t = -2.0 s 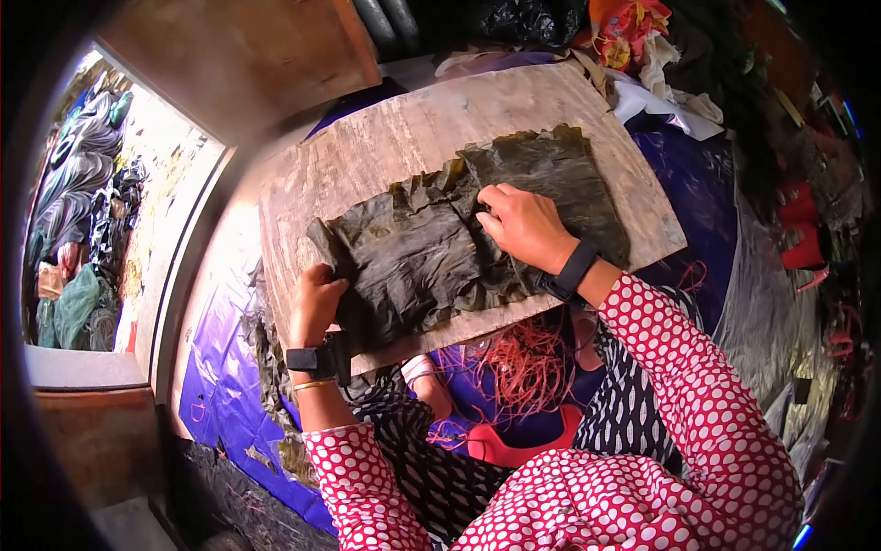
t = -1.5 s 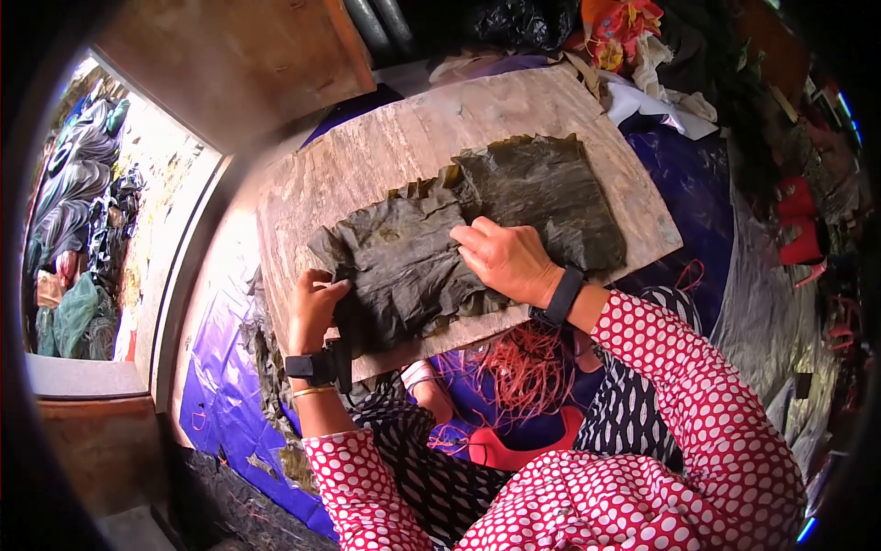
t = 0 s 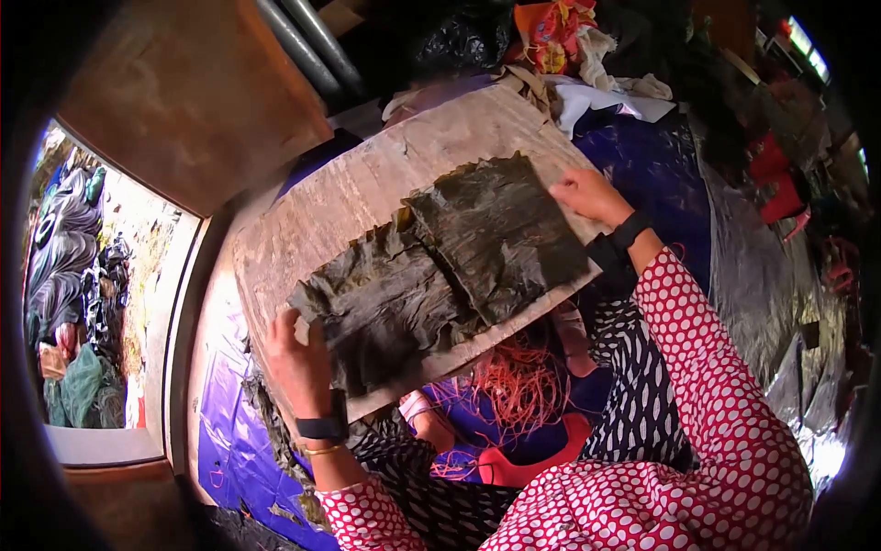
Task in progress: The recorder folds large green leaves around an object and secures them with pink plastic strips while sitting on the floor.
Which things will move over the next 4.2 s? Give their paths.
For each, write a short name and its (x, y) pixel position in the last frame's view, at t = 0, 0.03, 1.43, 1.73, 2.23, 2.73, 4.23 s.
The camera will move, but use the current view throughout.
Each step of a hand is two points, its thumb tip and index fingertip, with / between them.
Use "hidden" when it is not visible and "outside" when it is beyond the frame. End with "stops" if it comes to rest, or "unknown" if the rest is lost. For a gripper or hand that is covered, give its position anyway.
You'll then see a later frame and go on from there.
large dark green leaf sheets: (434, 266) (436, 266) (341, 317) (351, 332) (382, 303) (389, 309) (391, 303)
left hand: (324, 325)/(302, 314) (332, 320)/(312, 307) (474, 380)/(467, 351) (446, 402)/(440, 389) (321, 303)/(321, 324) (313, 292)/(297, 287) (318, 304)/(313, 299)
right hand: (546, 190)/(557, 194) (549, 195)/(560, 201) (318, 312)/(314, 271) (338, 310)/(341, 283) (451, 303)/(465, 279) (455, 317)/(472, 318) (357, 237)/(361, 235)

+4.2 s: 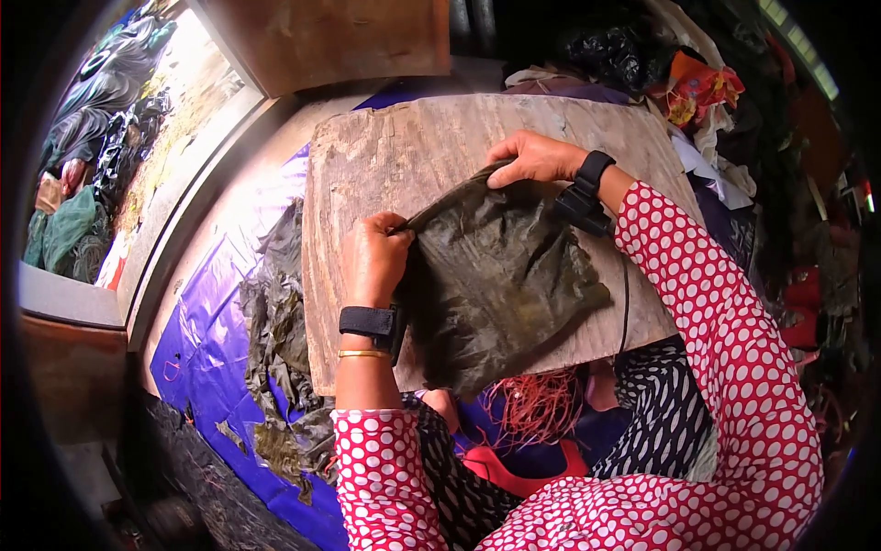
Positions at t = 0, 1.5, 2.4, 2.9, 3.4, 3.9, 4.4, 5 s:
large dark green leaf sheets: (493, 269) (480, 253) (485, 263) (495, 266) (490, 258) (473, 258) (510, 258) (500, 252)
left hand: (405, 234)/(398, 226) (447, 342)/(415, 252) (388, 213)/(383, 206) (423, 253)/(419, 209) (449, 327)/(419, 256) (379, 339)/(375, 335) (408, 304)/(400, 306) (401, 290)/(376, 287)
right hand: (491, 183)/(491, 183) (534, 286)/(533, 237) (525, 352)/(517, 314) (550, 291)/(549, 266) (553, 279)/(549, 240) (611, 290)/(608, 277) (608, 311)/(606, 300) (574, 302)/(582, 293)

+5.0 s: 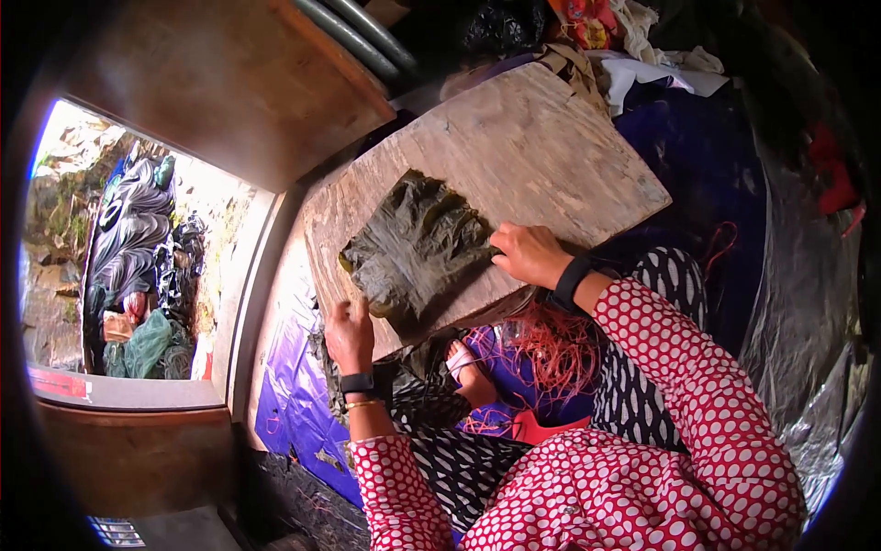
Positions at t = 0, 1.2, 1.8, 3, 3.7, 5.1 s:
large dark green leaf sheets: (417, 248) (413, 230) (414, 231) (444, 234) (436, 229) (433, 244)
left hand: (362, 299)/(352, 303) (376, 290)/(364, 274) (408, 311)/(404, 304) (396, 208)/(392, 199) (433, 297)/(415, 263) (377, 301)/(386, 286)
right hand: (498, 259)/(503, 249) (502, 265)/(503, 251) (487, 244)/(490, 244) (458, 297)/(454, 288) (485, 307)/(469, 286) (563, 362)/(560, 354)

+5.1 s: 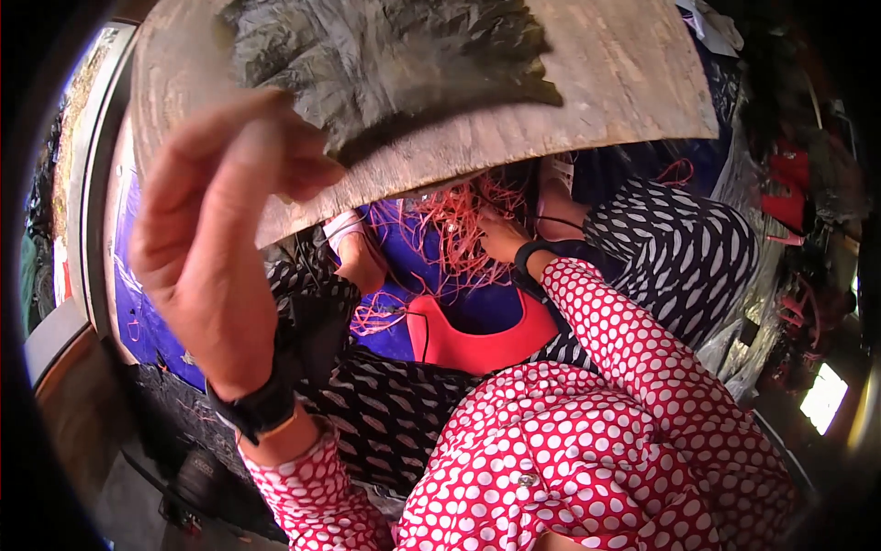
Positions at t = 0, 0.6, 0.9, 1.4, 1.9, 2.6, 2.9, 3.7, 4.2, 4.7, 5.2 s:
pink plastic strip: hidden hidden (528, 418) (616, 251) (592, 224) (617, 150) hidden hidden (632, 161) hidden hidden
pink plastic strip: hidden hidden hidden hidden hidden hidden hidden hidden (508, 218) (600, 255) (662, 267)
left hand: (236, 150)/(269, 101) (350, 121)/(374, 90) (490, 199)/(504, 170) (437, 245)/(427, 256) (382, 238)/(387, 227) (445, 219)/(446, 187) (461, 238)/(468, 190) (457, 216)/(461, 157) (434, 189)/(436, 164) (556, 258)/(581, 209) (528, 311)/(527, 283)
right hand: (485, 240)/(480, 228) (487, 261)/(486, 263) (530, 282)/(513, 277) (740, 187)/(729, 150) (707, 148)/(702, 137) (608, 153)/(611, 145) (510, 207)/(504, 204) (503, 229)/(506, 228) (513, 229)/(516, 232) (660, 268)/(640, 251) (813, 252)/(797, 187)

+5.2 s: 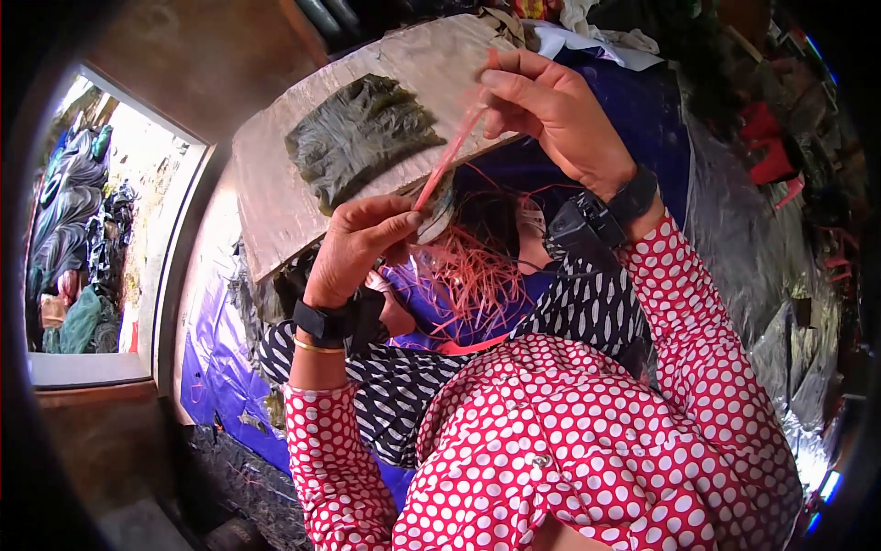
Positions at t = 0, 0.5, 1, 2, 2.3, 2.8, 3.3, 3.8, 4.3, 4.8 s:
pink plastic strip: (449, 156) (492, 149) (459, 136) (405, 181) (459, 128) (468, 117) (445, 103) (439, 92) (430, 86) (396, 91)
left hand: (415, 217)/(425, 216) (412, 247)/(417, 251) (492, 229)/(463, 141) (310, 240)/(307, 251) (299, 223)/(294, 235) (309, 212)/(307, 222) (293, 196)/(294, 203) (282, 187)/(280, 191) (262, 180)/(265, 168) (310, 129)/(312, 98)
right hand: (499, 80)/(478, 74) (614, 31)/(594, 23) (506, 23)/(477, 30) (516, 106)/(514, 112) (501, 94)/(496, 99) (529, 78)/(524, 85) (484, 64)/(479, 70) (462, 60)/(456, 66) (467, 57)/(462, 61) (382, 80)/(375, 81)

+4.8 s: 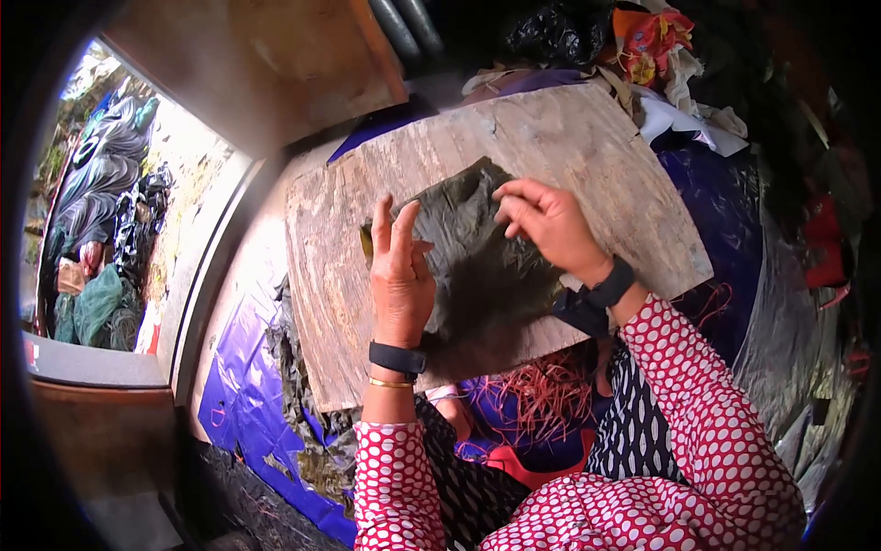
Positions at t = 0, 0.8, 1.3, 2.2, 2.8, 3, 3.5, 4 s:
pink plastic strip: (517, 216) (447, 219) (452, 225) (455, 238) (459, 229) (461, 230) (463, 226) (459, 235)
left hand: (408, 246)/(416, 207) (424, 233)/(422, 231) (453, 231)/(457, 226) (447, 228)/(450, 227) (452, 239)/(453, 231) (455, 236)/(454, 229) (456, 243)/(456, 237) (441, 241)/(443, 226)
right hand: (508, 204)/(497, 199) (477, 220)/(472, 213) (466, 227)/(460, 217) (471, 242)/(474, 238) (470, 227)/(460, 232) (470, 219)/(458, 228) (476, 217)/(467, 218) (481, 229)/(471, 218)

